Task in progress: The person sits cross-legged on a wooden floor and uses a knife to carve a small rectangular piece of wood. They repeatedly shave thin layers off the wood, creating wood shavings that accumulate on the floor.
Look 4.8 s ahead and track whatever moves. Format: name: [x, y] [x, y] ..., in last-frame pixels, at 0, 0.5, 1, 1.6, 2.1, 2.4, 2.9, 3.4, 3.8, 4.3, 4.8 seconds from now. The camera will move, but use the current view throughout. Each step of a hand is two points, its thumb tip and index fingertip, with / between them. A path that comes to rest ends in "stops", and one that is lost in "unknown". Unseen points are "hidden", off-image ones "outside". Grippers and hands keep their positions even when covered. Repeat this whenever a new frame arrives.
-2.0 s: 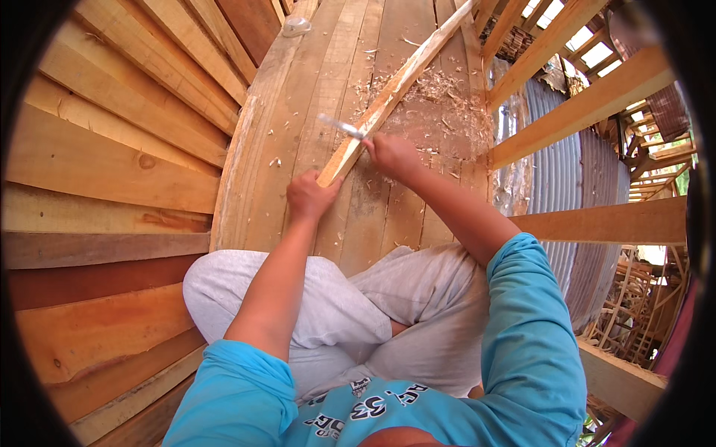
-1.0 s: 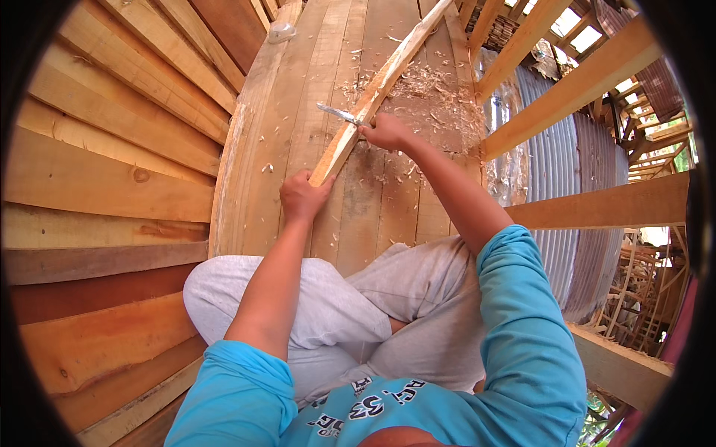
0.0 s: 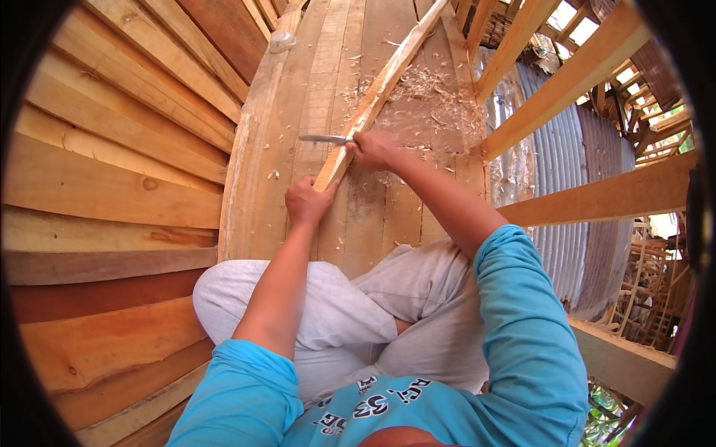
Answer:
carving knife: [339, 140] [357, 120] [358, 122] [356, 113] [364, 112] [363, 118] [362, 113] [361, 111] [377, 115] [367, 106] [361, 117]
right hand: [346, 144]/[361, 148] [369, 126]/[383, 130] [369, 132]/[376, 132] [370, 118]/[381, 118] [364, 124]/[379, 119] [359, 121]/[380, 128] [365, 112]/[378, 135] [368, 111]/[375, 133] [380, 115]/[398, 131] [369, 111]/[387, 126] [365, 118]/[386, 130]

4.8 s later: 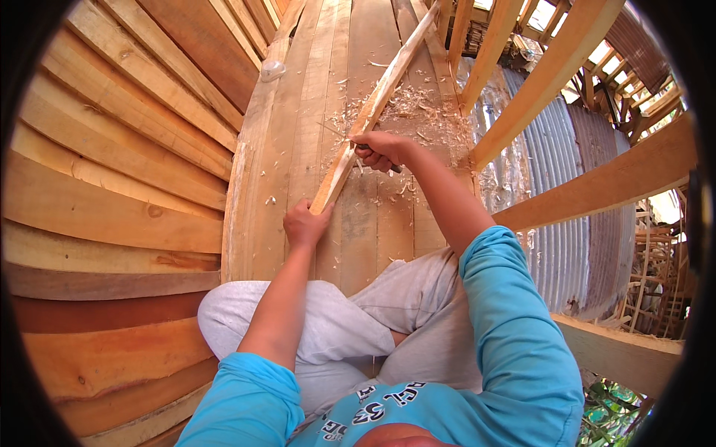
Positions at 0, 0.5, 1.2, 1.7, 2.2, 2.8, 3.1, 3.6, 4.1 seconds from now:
carving knife: [348, 140] [413, 72] [453, 85] [412, 102] [403, 124] [424, 110] [461, 115] [338, 166] [337, 167]
right hand: [352, 140]/[373, 151] [419, 79]/[403, 90] [454, 103]/[455, 102] [420, 120]/[421, 107] [416, 144]/[416, 140] [426, 133]/[430, 130] [451, 130]/[454, 133] [348, 169]/[358, 170] [351, 161]/[360, 172]

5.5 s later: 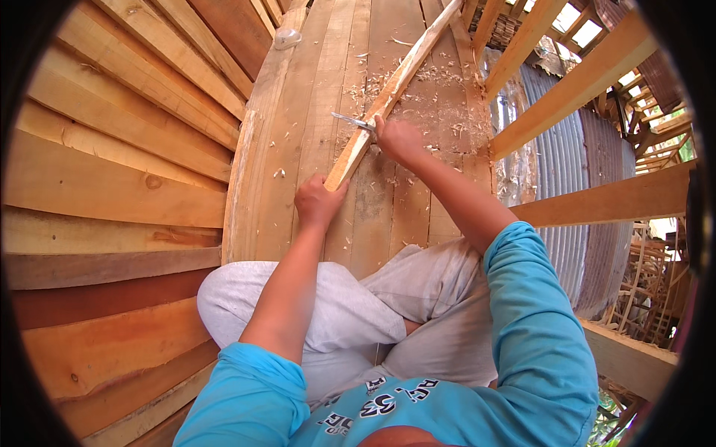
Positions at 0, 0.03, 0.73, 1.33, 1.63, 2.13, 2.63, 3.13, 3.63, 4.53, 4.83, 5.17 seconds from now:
carving knife: [364, 124] [357, 126] [350, 156] [339, 164] [351, 134] [357, 124] [367, 118] [366, 115] [360, 116] [380, 96] [375, 98] [367, 99]
right hand: [375, 124]/[388, 140] [373, 127]/[387, 142] [371, 157]/[382, 157] [357, 160]/[370, 156] [362, 151]/[377, 149] [371, 134]/[383, 135] [374, 137]/[387, 137] [378, 123]/[392, 125] [376, 126]/[382, 124] [388, 101]/[390, 104] [379, 107]/[392, 112] [371, 107]/[387, 122]

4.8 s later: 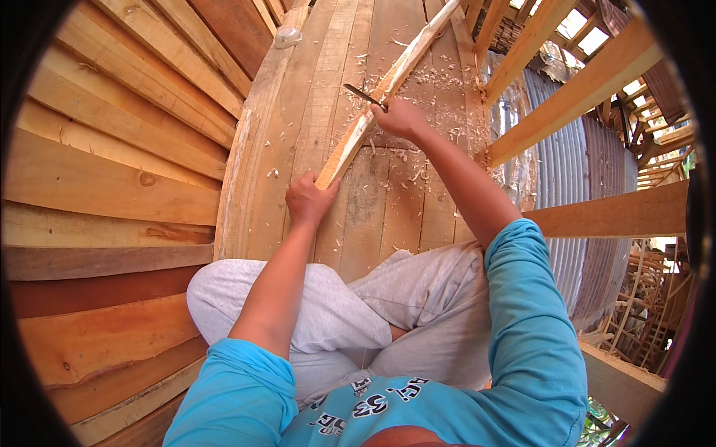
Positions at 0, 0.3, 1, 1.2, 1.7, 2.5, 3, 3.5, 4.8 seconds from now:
carving knife: [371, 99] [363, 101] [411, 56] [455, 31] [373, 103] [331, 154] [359, 116] [335, 146] [356, 116]
right hand: [375, 109]/[388, 114] [366, 109]/[383, 124] [411, 45]/[423, 77] [466, 33]/[449, 47] [377, 109]/[382, 108] [352, 140]/[365, 155] [368, 118]/[381, 136] [355, 133]/[368, 147] [373, 103]/[386, 122]

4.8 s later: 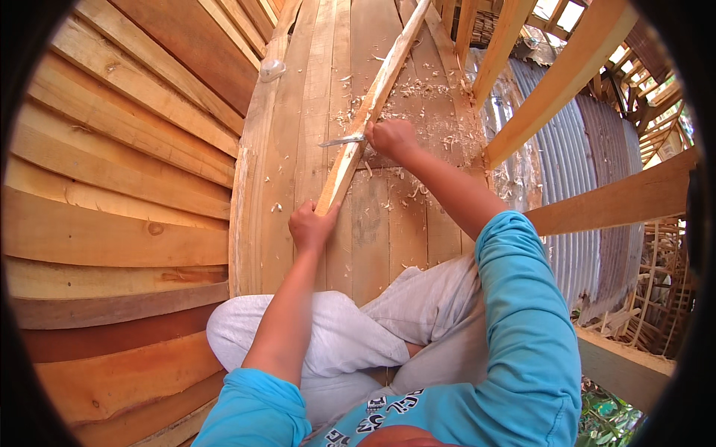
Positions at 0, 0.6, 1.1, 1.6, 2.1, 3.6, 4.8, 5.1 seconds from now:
long wooden stick: [367, 116] [366, 107] [391, 106] [392, 128] [366, 145] [347, 151] [361, 147] [358, 148]
carving knife: [352, 139] [347, 140] [351, 116] [408, 119] [606, 395] [334, 196] [377, 131] [377, 127]
left hand: [337, 205]/[317, 214] [333, 204]/[313, 217] [358, 200]/[361, 207] [343, 197]/[371, 203] [322, 200]/[350, 202] [312, 220]/[350, 227] [323, 225]/[361, 228] [323, 223]/[362, 227]
right hand: [367, 123]/[383, 140] [356, 130]/[376, 138] [366, 115]/[395, 137] [402, 174]/[401, 205] outside [368, 161]/[387, 183] [403, 130]/[412, 150] [411, 119]/[422, 140]

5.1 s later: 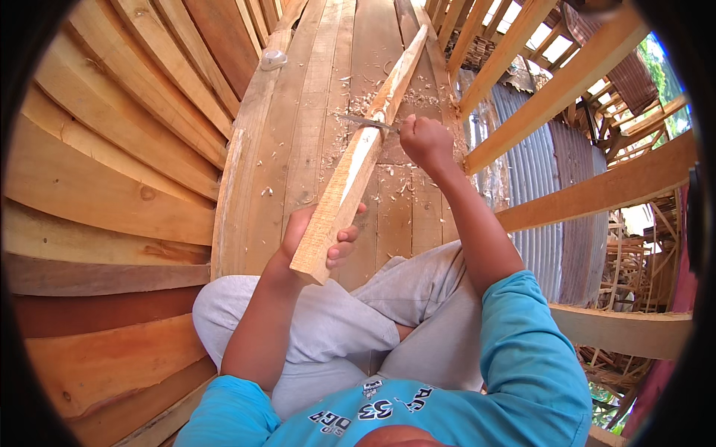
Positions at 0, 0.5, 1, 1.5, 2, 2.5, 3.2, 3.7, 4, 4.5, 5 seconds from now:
carving knife: [377, 124] [376, 105] [376, 116] [369, 115] [420, 82] [353, 147] [336, 174] [352, 149] [361, 141] stops
left hand: [328, 202]/[364, 208] [326, 201]/[357, 210] [329, 202]/[360, 211] [328, 202]/[358, 211] [325, 201]/[355, 211] [314, 197]/[350, 203] [316, 204]/[350, 210] [324, 202]/[359, 209] [326, 200]/[359, 210] [326, 206]/[357, 214] [322, 204]/[352, 211]
right hand: [410, 119]/[414, 140] [392, 120]/[395, 130] [392, 122]/[398, 146] [376, 122]/[398, 151] [419, 93]/[440, 126] [374, 149]/[375, 159] [362, 157]/[379, 182] [386, 129]/[394, 155] [400, 119]/[404, 141] [386, 128]/[397, 154] [384, 126]/[397, 150]

